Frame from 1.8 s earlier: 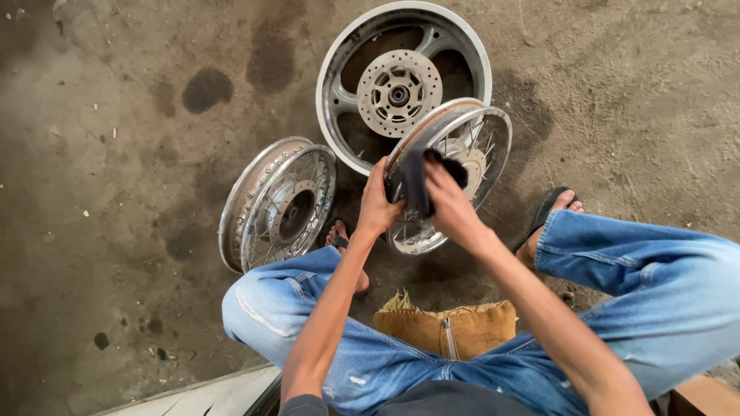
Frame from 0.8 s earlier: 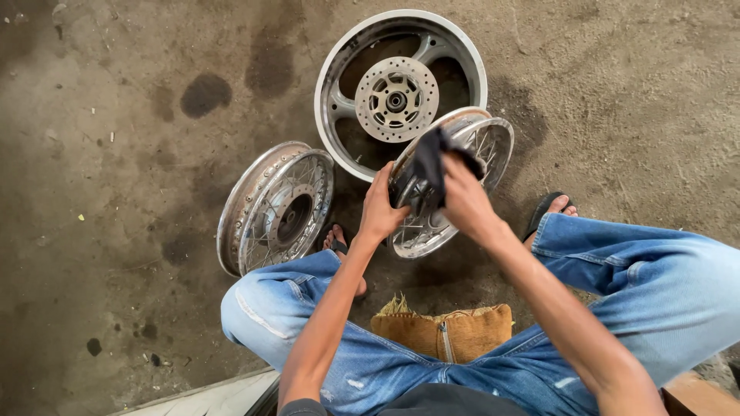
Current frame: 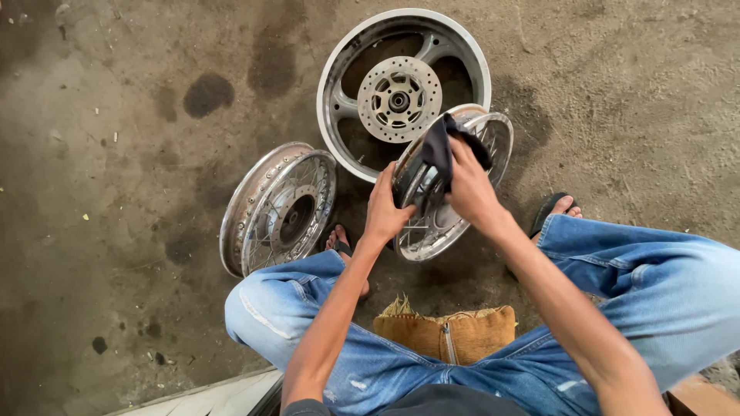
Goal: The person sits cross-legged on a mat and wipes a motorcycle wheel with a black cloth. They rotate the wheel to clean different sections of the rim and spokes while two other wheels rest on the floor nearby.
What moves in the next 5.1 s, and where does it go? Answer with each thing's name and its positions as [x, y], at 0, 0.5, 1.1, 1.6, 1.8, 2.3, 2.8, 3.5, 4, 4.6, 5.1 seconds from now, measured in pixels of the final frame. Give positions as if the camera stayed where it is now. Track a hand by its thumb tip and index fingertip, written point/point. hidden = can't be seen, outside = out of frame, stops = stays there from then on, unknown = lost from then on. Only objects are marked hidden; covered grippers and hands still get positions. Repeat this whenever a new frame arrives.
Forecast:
black cloth: [450, 151] [423, 194] [437, 180] [447, 182] [451, 176] [452, 164] [439, 182] [440, 173] [432, 189] [422, 192] [430, 189]
left hand: [413, 204]/[396, 160] [421, 201]/[400, 158] [413, 203]/[393, 156] [420, 207]/[404, 159] [418, 204]/[401, 158] [419, 205]/[404, 155] [420, 203]/[398, 155] [419, 208]/[400, 162] [414, 210]/[398, 163] [408, 203]/[391, 160] [397, 203]/[388, 160]
right hand: [454, 190]/[434, 147] [429, 221]/[409, 199] [432, 216]/[426, 176] [430, 183]/[429, 181] [436, 190]/[440, 170] [438, 184]/[426, 156] [439, 211]/[426, 167] [427, 201]/[431, 156] [428, 208]/[429, 166] [420, 225]/[414, 185] [429, 224]/[412, 184]

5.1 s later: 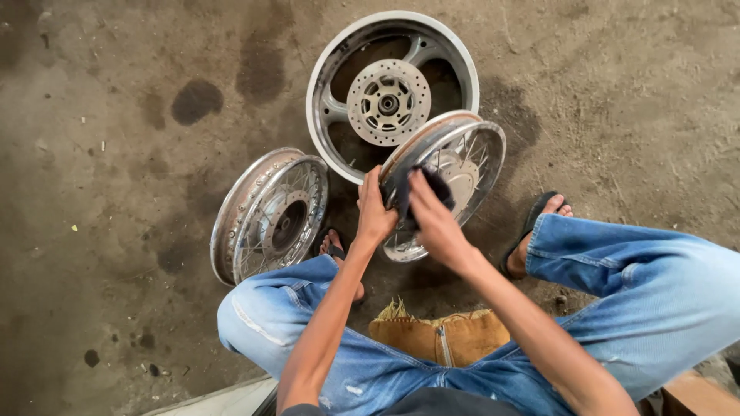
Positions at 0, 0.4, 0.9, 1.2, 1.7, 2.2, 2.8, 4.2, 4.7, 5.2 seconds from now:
black cloth: [424, 192] [426, 188] [418, 191] [424, 187] [435, 179] [428, 193] [429, 185] [436, 187] [425, 193] [435, 180]
left hand: [392, 206]/[382, 164] [400, 204]/[390, 169] [402, 198]/[391, 169] [400, 206]/[390, 170] [404, 199]/[389, 168] [402, 204]/[389, 169] [407, 208]/[390, 170] stops
right hand: [424, 226]/[407, 187] [427, 215]/[402, 186] [425, 222]/[391, 191] [426, 217]/[403, 186] [440, 214]/[415, 175] [431, 223]/[408, 188] [416, 216]/[428, 167] [434, 210]/[437, 164] [415, 225]/[411, 178] [426, 213]/[425, 162]

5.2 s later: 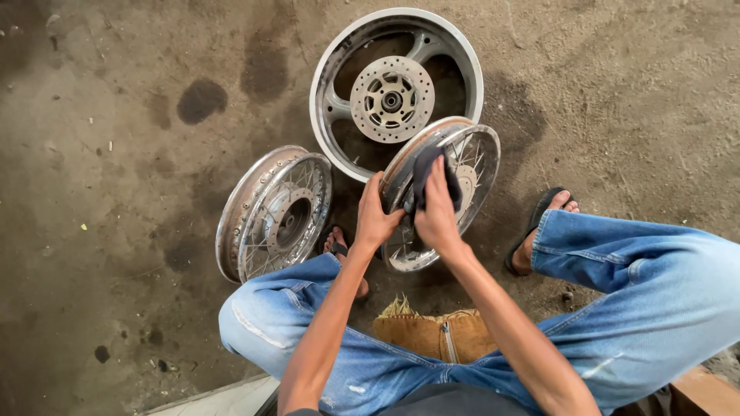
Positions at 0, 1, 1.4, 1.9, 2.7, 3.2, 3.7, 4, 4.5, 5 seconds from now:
black cloth: [434, 178] [430, 183] [425, 193] [437, 180] [421, 196] [423, 197] [429, 188] [455, 166] [456, 159] [443, 184]
right hand: [425, 211]/[423, 161] [427, 218]/[412, 176] [429, 224]/[396, 193] [439, 195]/[412, 175] [415, 209]/[395, 206] [415, 213]/[397, 209] [425, 202]/[405, 193] [444, 179]/[426, 167] [442, 172]/[428, 163] [424, 189]/[409, 172]

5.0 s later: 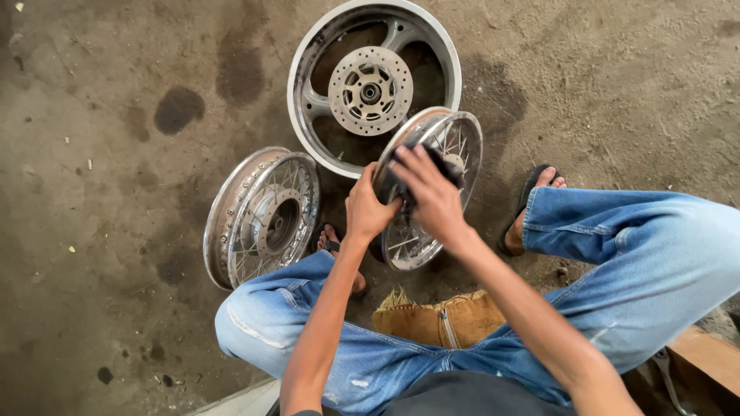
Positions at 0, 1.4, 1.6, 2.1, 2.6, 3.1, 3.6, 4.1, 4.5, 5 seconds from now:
chrome wire-spoked motorcycle wheel: [428, 187] [423, 188] [423, 189] [427, 187] [426, 189] [449, 182] [458, 160] [439, 161] stops
black cloth: [428, 171] [423, 170] [421, 177] [417, 187] [434, 175] [467, 178] [458, 175] [465, 160] [424, 178] [418, 182]
left hand: [398, 198]/[382, 164] [386, 201]/[370, 168] [389, 201]/[372, 168] [394, 199]/[381, 173] [401, 194]/[379, 178] [424, 214]/[406, 187] [416, 203]/[406, 165] [397, 191]/[385, 158] stops
right hand: [410, 178]/[393, 162] [430, 192]/[399, 146] [422, 198]/[392, 155] [419, 213]/[387, 170] [439, 190]/[435, 169] [479, 173]/[483, 152] [470, 178]/[478, 157] [464, 171]/[466, 152] [418, 202]/[392, 189] [418, 204]/[392, 174]

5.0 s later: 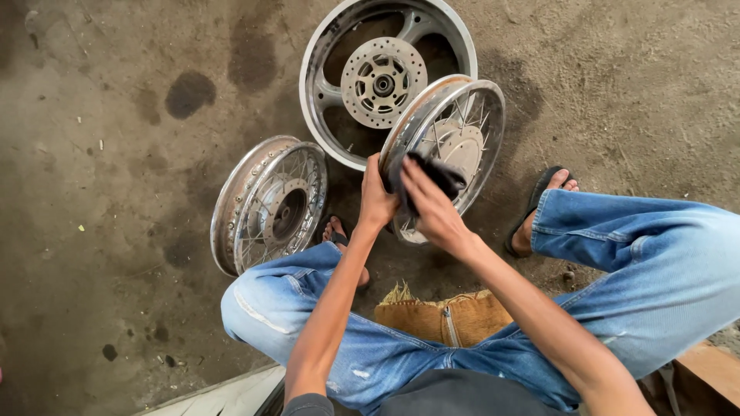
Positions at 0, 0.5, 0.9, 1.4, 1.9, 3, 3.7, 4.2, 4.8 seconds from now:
black cloth: [425, 179] [422, 166] [428, 166] [420, 185] [413, 182] [423, 186] [429, 162] [411, 179] [436, 156]
left hand: [405, 188]/[393, 154] [412, 185]/[396, 154] [410, 188]/[393, 154] [413, 192]/[394, 152] [410, 200]/[392, 153] stops
right hand: [425, 202]/[400, 170] [403, 181]/[413, 152] [409, 180]/[410, 152] [408, 206]/[402, 180] [398, 184]/[403, 178] [406, 193]/[408, 175] [421, 160]/[425, 159] [405, 177]/[405, 178] [431, 133]/[438, 128]

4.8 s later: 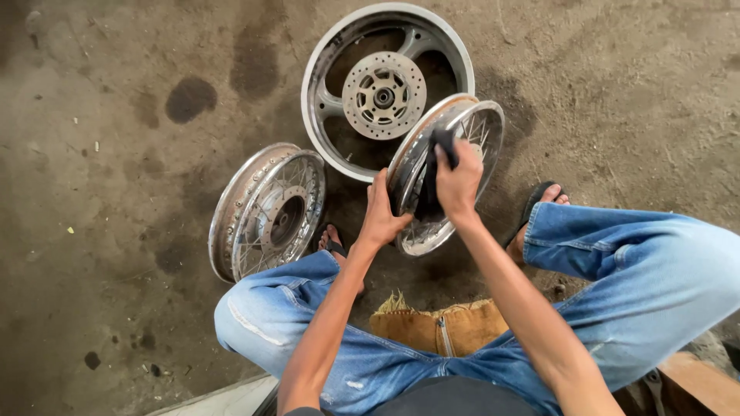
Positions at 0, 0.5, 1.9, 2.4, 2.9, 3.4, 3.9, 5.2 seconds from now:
black cloth: [437, 169] [426, 171] [438, 170] [452, 169] [443, 168] [469, 148] [441, 174] [434, 184]
left hand: [410, 214]/[390, 167] [410, 215]/[390, 171] [405, 214]/[387, 168] [407, 217]/[391, 172] [403, 218]/[389, 172] [408, 217]/[395, 172] [409, 213]/[395, 170] [397, 205]/[393, 165]
right hand: [432, 146]/[439, 142] [417, 168]/[424, 163] [438, 150]/[448, 149] [455, 147]/[459, 143] [429, 178]/[407, 164] [449, 153]/[441, 128] [418, 187]/[406, 174] [420, 192]/[396, 178]

